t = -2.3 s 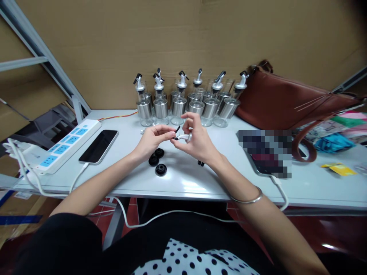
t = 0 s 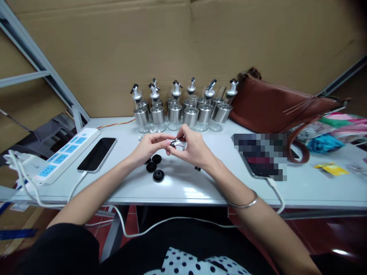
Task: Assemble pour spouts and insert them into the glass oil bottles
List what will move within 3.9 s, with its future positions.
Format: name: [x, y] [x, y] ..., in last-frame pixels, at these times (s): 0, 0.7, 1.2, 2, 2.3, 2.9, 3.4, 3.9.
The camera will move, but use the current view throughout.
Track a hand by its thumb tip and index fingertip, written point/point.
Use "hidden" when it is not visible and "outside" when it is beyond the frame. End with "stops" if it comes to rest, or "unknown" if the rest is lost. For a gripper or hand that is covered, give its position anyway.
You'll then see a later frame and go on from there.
silver pour spout with black lever: [179, 143] [192, 130] [195, 104] [192, 142] [205, 110] [177, 123] [179, 131] [184, 130]
glass oil bottle with steel sleeve: [190, 116] [190, 116] [189, 117] [176, 157] [177, 155] [177, 156] stops
left hand: [171, 143]/[175, 138] [169, 137]/[171, 137] [170, 143]/[172, 136] [181, 168]/[181, 140] [181, 169]/[179, 148] [181, 169]/[179, 149] [181, 171]/[180, 148] [182, 172]/[183, 146]
right hand: [168, 147]/[180, 141] [185, 128]/[190, 127] [192, 105]/[190, 104] [180, 142]/[180, 142] [193, 112]/[186, 112] [174, 114]/[173, 117] [175, 127]/[175, 129] [173, 142]/[177, 119]

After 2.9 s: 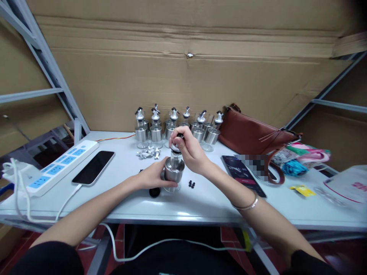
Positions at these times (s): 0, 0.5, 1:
right hand: [176, 137]/[174, 138] [175, 146]/[175, 148] [172, 159]/[176, 140]

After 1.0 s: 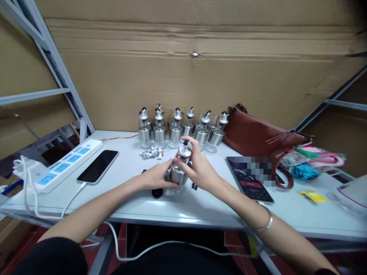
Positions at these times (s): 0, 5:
silver pour spout with black lever: [185, 150] [191, 121]
glass oil bottle with steel sleeve: [178, 175] [186, 141]
left hand: [181, 189]/[182, 164] [144, 141]/[147, 139]

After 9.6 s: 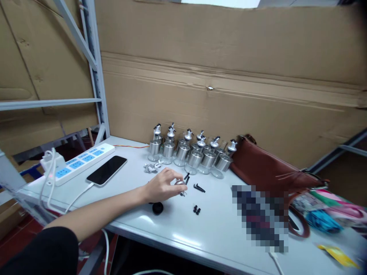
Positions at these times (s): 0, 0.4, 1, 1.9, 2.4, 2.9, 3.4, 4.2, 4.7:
silver pour spout body: [180, 186] [181, 189] [184, 191] [188, 203] [188, 197] [183, 191] [185, 197] [188, 206] [188, 208]
small black spout cap: hidden hidden [202, 208] [205, 213] [205, 212] [204, 214] [200, 208] [195, 206] [193, 206]
left hand: [182, 187]/[186, 189] [181, 188]/[186, 191] [183, 191]/[186, 192] [191, 205]/[191, 204] [189, 199]/[190, 198] [186, 193]/[190, 182] [188, 199]/[190, 198] [190, 209]/[192, 206] [190, 210]/[191, 207]

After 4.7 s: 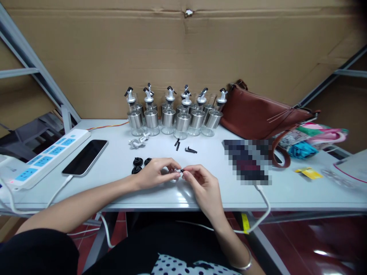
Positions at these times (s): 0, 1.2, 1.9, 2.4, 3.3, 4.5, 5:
silver pour spout body: [178, 173] [178, 170] [190, 191] [165, 205] [177, 187] [195, 167] [187, 167]
left hand: [180, 175]/[181, 172] [180, 179]/[182, 165] [175, 181]/[172, 178] [161, 186]/[172, 184] [170, 174]/[175, 165] [168, 167]/[176, 166] [169, 172]/[178, 169]
right hand: [184, 172]/[182, 172] [184, 171]/[184, 167] [187, 168]/[187, 178] [157, 183]/[162, 187] [177, 168]/[177, 169] [206, 160]/[203, 164] [196, 163]/[195, 163]

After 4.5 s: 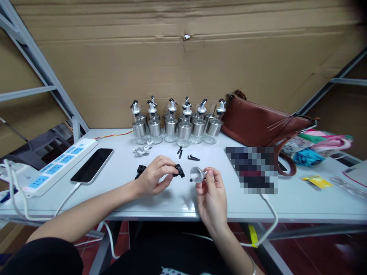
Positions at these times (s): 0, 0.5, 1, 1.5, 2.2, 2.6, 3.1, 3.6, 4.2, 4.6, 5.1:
silver pour spout body: [197, 175] [190, 175] [186, 178] [187, 179] [180, 176] [179, 175] [178, 178] [177, 182] [177, 184] [181, 180] [182, 171]
black ribbed rubber stopper: [179, 170] [180, 176] [180, 177] [182, 179] [177, 177] [179, 179] [178, 181] [176, 186] [177, 188] [180, 185] [182, 177]
left hand: [171, 175]/[179, 174] [172, 179]/[181, 177] [175, 180]/[189, 171] [179, 179]/[187, 174] [180, 180]/[181, 165] [178, 185]/[171, 183] [178, 186]/[171, 190] [178, 189]/[173, 193] [177, 190]/[165, 191] [177, 190]/[172, 192] [181, 185]/[182, 172]
right hand: [207, 168]/[206, 172] [198, 171]/[198, 171] [189, 175]/[188, 174] [189, 174]/[188, 174] [181, 180]/[181, 172] [180, 183]/[182, 175] [177, 185]/[178, 178] [174, 190]/[178, 184] [174, 192]/[179, 188] [179, 188]/[181, 184] [183, 181]/[184, 176]

